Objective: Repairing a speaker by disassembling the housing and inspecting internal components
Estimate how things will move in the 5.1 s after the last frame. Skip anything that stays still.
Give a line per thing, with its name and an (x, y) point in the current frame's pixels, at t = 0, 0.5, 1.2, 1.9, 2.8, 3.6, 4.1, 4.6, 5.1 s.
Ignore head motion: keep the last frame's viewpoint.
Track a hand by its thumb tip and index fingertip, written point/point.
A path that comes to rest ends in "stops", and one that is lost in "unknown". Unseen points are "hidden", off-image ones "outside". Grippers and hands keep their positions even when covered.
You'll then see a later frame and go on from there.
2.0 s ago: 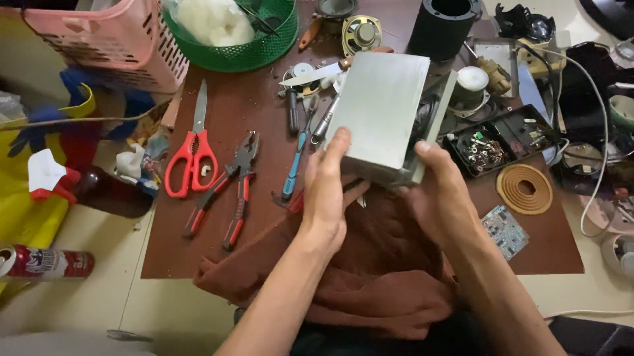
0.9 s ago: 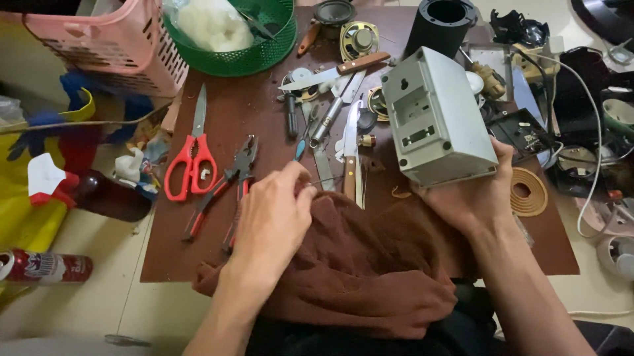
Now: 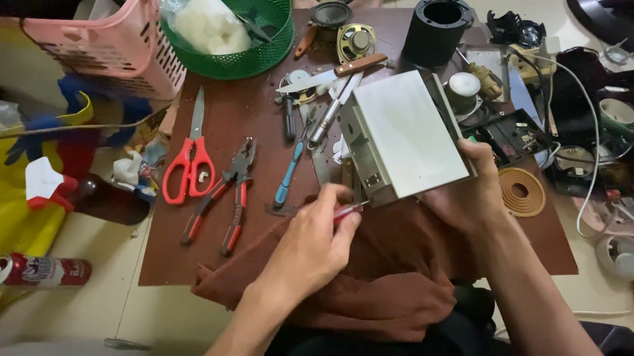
gray plastic speaker housing: (404, 136) (412, 141) (384, 139) (384, 125) (406, 120) (397, 124) (394, 120) (399, 121) (401, 119)
gray speaker front panel with driver: (451, 121) (436, 113) (416, 104) (413, 91) hidden (432, 93) (423, 88) (436, 95) (451, 101)
red-handled screwdriver: (346, 211) (385, 213) (381, 215) (383, 195) (405, 194) (394, 194) (384, 198) (389, 197) (395, 191)
left hand: (354, 216)/(350, 201) (378, 207)/(387, 239) (390, 226)/(374, 229) (386, 202)/(377, 200) (411, 200)/(393, 206) (396, 204)/(379, 209) (380, 192)/(392, 200) (394, 205)/(384, 207) (395, 192)/(396, 206)
right hand: (461, 142)/(420, 127) (466, 137)/(427, 126) (460, 115)/(396, 118) (431, 125)/(405, 118) (469, 128)/(420, 116) (450, 129)/(410, 116) (440, 135)/(410, 117) (454, 132)/(407, 120) (453, 131)/(409, 116)

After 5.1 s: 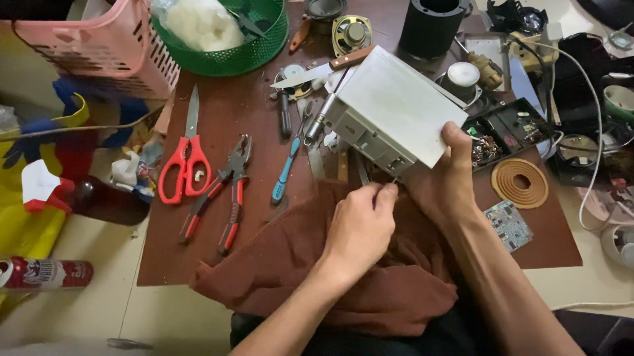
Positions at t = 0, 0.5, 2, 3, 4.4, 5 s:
gray plastic speaker housing: (394, 111) (395, 110) (399, 109) (398, 105) (382, 102) (363, 129)
gray speaker front panel with driver: (445, 91) (444, 89) (446, 86) (448, 86) (430, 78) (412, 114)
red-handled screwdriver: (390, 185) (388, 184) (397, 182) (391, 178) hidden (298, 172)
left hand: (390, 186)/(392, 200) (384, 181)/(400, 200) (404, 190)/(382, 185) (385, 171)/(400, 189) (352, 147)/(338, 151) (371, 159)/(354, 157)
right hand: (447, 122)/(403, 108) (450, 120)/(405, 108) (451, 121)/(414, 109) (450, 116)/(403, 108) (403, 131)/(430, 135) (435, 115)/(388, 124)

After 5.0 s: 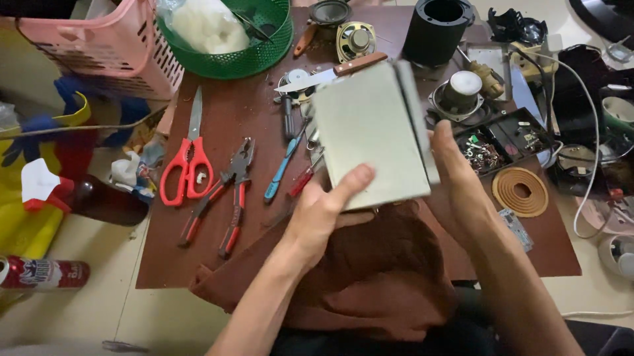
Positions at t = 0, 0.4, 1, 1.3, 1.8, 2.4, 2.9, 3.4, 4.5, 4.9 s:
gray plastic speaker housing: (369, 136) (379, 145) (382, 130) (388, 124) (434, 130) (435, 119) (427, 115) stops
gray speaker front panel with driver: (418, 123) (438, 146) (431, 128) hidden hidden hidden hidden hidden hidden hidden
red-handled screwdriver: (305, 177) (305, 177) (305, 177) (305, 177) (305, 177) (305, 178) (334, 192) (349, 193) (363, 164) (365, 170)
left hand: (378, 168)/(358, 163) (375, 167)/(355, 169) (396, 153)/(351, 166) (407, 152)/(336, 144) (446, 184)/(395, 131) (308, 188)/(294, 182) (342, 207)/(334, 208) (358, 198)/(344, 206) (358, 177)/(354, 168) (373, 181)/(347, 179)
right hand: (441, 125)/(393, 132) (430, 155)/(406, 138) (433, 117)/(389, 128) (435, 126)/(419, 147) (426, 155)/(419, 137) (406, 154)/(457, 116) (396, 152)/(459, 108) (395, 144)/(462, 105) (388, 152)/(459, 106) (389, 150)/(462, 105)

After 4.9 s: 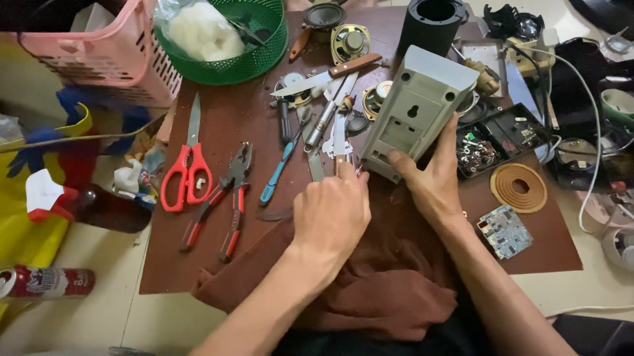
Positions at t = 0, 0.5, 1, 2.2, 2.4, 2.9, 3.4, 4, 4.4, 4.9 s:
red-handled screwdriver: (359, 171) (358, 169) (352, 172) (347, 171) (358, 166) (358, 165) (357, 162) (344, 165) (347, 165) (353, 162)
left hand: (368, 181)/(343, 181) (360, 179)/(341, 177) (362, 174)/(346, 184) (356, 164)/(350, 186) (364, 174)/(348, 179) (357, 156)/(369, 183) (360, 164)/(342, 169) (352, 168)/(340, 170) (337, 158)/(355, 167) (356, 170)/(339, 173)

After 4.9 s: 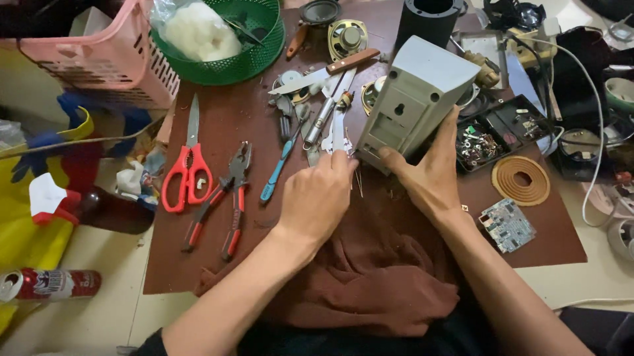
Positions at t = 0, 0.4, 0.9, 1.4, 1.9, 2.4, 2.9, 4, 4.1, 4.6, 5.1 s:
red-handled screwdriver: (352, 158) (343, 169) (351, 157) (349, 159) (349, 163) (344, 168) (348, 158) (351, 156) (352, 157) (352, 156) (299, 170)
left hand: (355, 166)/(338, 169) (338, 154)/(354, 172) (342, 151)/(343, 171) (351, 169)/(336, 163) (341, 151)/(355, 178) (336, 153)/(350, 184) (346, 162)/(328, 172) (351, 163)/(333, 176) (347, 159)/(330, 178) (348, 159)/(331, 183) (287, 166)/(289, 191)

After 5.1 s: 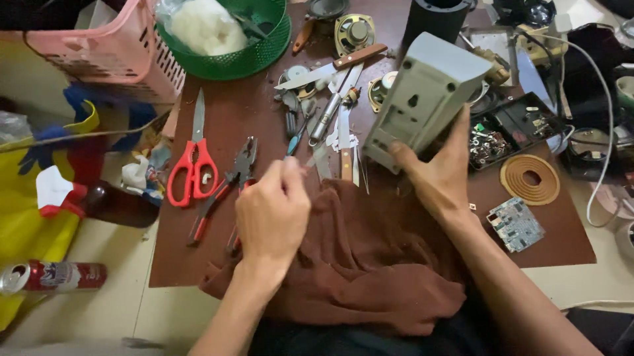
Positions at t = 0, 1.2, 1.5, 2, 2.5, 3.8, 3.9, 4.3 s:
gray plastic speaker housing: (425, 101) (351, 111) (319, 106) (319, 120) (329, 117) (297, 104) (303, 103) (297, 104)
gray speaker front panel with driver: hidden (411, 118) (415, 129) (407, 148) (416, 142) stops
left hand: (293, 162)/(294, 187) (347, 120)/(337, 127) (306, 114)/(326, 127) (280, 134)/(320, 136) (297, 133)/(329, 128) (311, 129)/(299, 123) stops
right hand: (385, 147)/(463, 95) (411, 114)/(404, 108) (435, 131)/(421, 123) (419, 140)/(457, 123) (370, 144)/(395, 110) (511, 95)/(506, 93) (513, 91)/(516, 87) (505, 97)/(512, 93)

